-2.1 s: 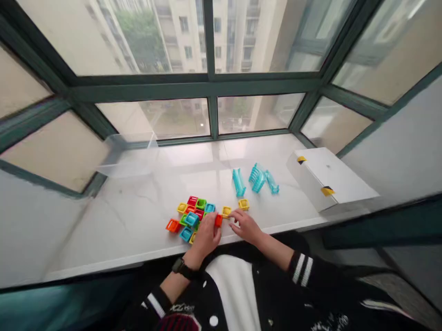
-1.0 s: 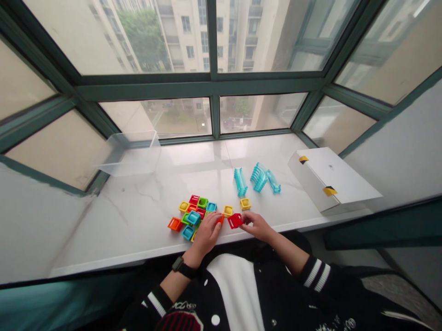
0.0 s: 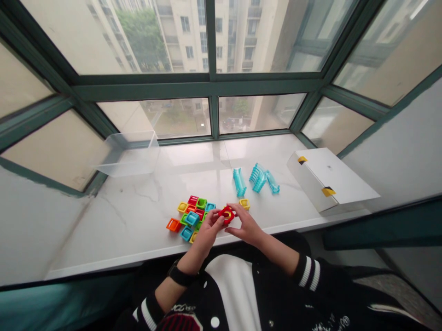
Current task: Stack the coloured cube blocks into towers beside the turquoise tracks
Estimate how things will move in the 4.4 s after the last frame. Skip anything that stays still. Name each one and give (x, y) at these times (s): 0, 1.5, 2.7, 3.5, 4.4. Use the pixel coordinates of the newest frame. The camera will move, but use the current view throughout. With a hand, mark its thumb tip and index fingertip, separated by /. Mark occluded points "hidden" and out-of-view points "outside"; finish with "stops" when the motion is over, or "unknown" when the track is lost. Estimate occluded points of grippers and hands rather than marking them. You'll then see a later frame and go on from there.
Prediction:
red cube block: (227, 215) (264, 201) stops
left hand: (223, 216)/(222, 212) (219, 227)/(223, 217) (216, 225)/(219, 222) (208, 223)/(209, 212) (196, 220)/(189, 215)
right hand: (226, 228)/(227, 205) (260, 205)/(266, 196) (258, 205)/(264, 197) (266, 215)/(278, 203) (272, 216)/(276, 208)

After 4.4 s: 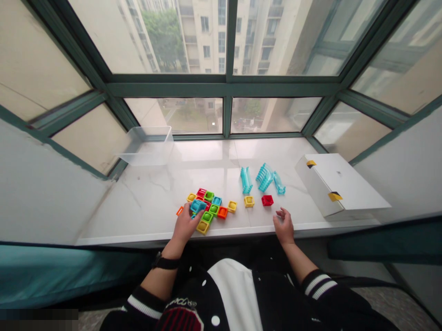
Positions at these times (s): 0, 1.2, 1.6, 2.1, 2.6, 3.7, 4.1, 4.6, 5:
blue cube block: (197, 207) (233, 220) (244, 217) (288, 202) (283, 200) stops
left hand: (203, 210)/(197, 205) (230, 220)/(229, 214) (233, 219)/(231, 215) (197, 215)/(197, 213) (194, 218)/(193, 215) (198, 219)/(198, 217) (197, 220)/(196, 217) (205, 225)/(201, 217) (222, 221)/(225, 210)
right hand: (275, 216)/(280, 209) (235, 230)/(233, 211) (240, 225)/(242, 207) (283, 205)/(290, 196) (279, 204)/(285, 195) (264, 203)/(262, 197) (263, 202)/(263, 196) (246, 221)/(240, 216) (232, 216)/(229, 202)

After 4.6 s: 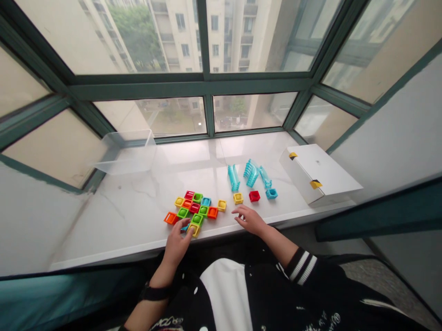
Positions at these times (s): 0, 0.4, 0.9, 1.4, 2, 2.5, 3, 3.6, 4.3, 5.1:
yellow cube block: (222, 205) (222, 206) (226, 206) (231, 213) (230, 215) (231, 212) (246, 199) (238, 195) stops
left hand: (195, 228)/(190, 220) (213, 222)/(215, 210) (210, 223)/(214, 217) (224, 225)/(220, 209) (227, 224)/(224, 212) (231, 219)/(225, 211) (236, 212)/(232, 199) (236, 203)/(236, 194) (235, 203)/(236, 194) (210, 200)/(210, 193)
right hand: (237, 218)/(231, 214) (223, 215)/(218, 202) (227, 211)/(224, 199) (234, 219)/(233, 208) (230, 222)/(229, 210) (233, 219)/(232, 206) (246, 207)/(246, 195) (241, 201)/(238, 190) stops

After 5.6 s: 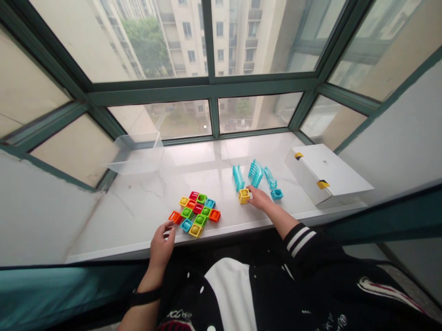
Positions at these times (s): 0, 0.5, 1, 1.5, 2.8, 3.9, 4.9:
orange cube block: (175, 217) (175, 217) (175, 217) (175, 217) (169, 218) (227, 217) (253, 214)
left hand: (174, 228)/(174, 223) (183, 226)/(184, 219) (190, 224)/(195, 213) (189, 236)/(188, 221) (170, 220)/(169, 207) (226, 226)/(223, 210) (222, 224)/(220, 215)
right hand: (248, 201)/(245, 189) (257, 213)/(255, 210) (244, 222)/(241, 219) (238, 227)/(235, 223) (241, 227)/(238, 224) (232, 222)/(228, 206) (253, 222)/(251, 205)

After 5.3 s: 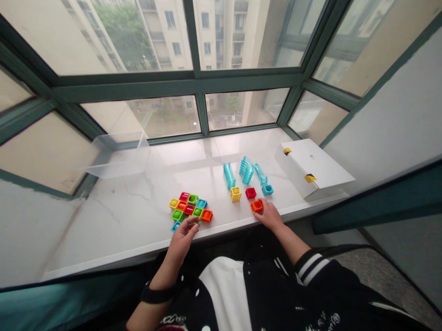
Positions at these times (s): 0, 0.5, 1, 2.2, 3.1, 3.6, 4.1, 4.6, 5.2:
orange cube block: (207, 215) (207, 215) (207, 215) (207, 217) (224, 215) (217, 222) (220, 218) (241, 212) (270, 203)
left hand: (199, 224)/(198, 218) (198, 224)/(197, 219) (193, 223)/(193, 219) (202, 230)/(202, 213) (215, 230)/(210, 211) (218, 227)/(214, 218) (223, 222)/(219, 215) (243, 217)/(241, 209) (258, 214)/(252, 200)
right hand: (256, 212)/(258, 200) (256, 212)/(258, 200) (250, 201)/(251, 193) (211, 224)/(209, 210) (229, 215)/(227, 212) (223, 225)/(220, 212) (221, 226)/(219, 209) (244, 219)/(239, 208) (269, 209)/(268, 199)

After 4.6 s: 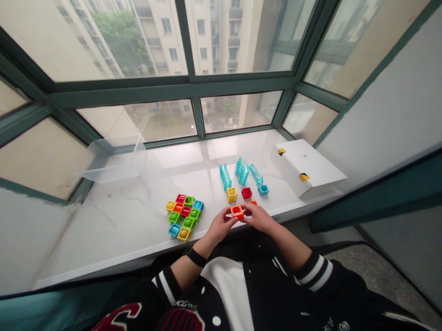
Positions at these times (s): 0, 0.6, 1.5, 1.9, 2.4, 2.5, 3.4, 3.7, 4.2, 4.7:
orange cube block: (237, 212) (265, 202) (255, 203) stops
left hand: (239, 217)/(237, 209) (254, 214)/(249, 201) (250, 213)/(250, 204) (251, 213)/(250, 203) (251, 212)/(250, 203) (251, 212)/(250, 203) (173, 226)/(166, 216) (184, 237)/(180, 224) (181, 239)/(188, 226) (183, 239)/(186, 225)
right hand: (240, 219)/(236, 209) (265, 209)/(264, 199) (256, 209)/(254, 199) (256, 209)/(254, 199) (256, 209)/(253, 199) (256, 209)/(253, 199) (261, 213)/(259, 200) (259, 223)/(260, 224) (205, 241)/(194, 229) (203, 246)/(190, 232)

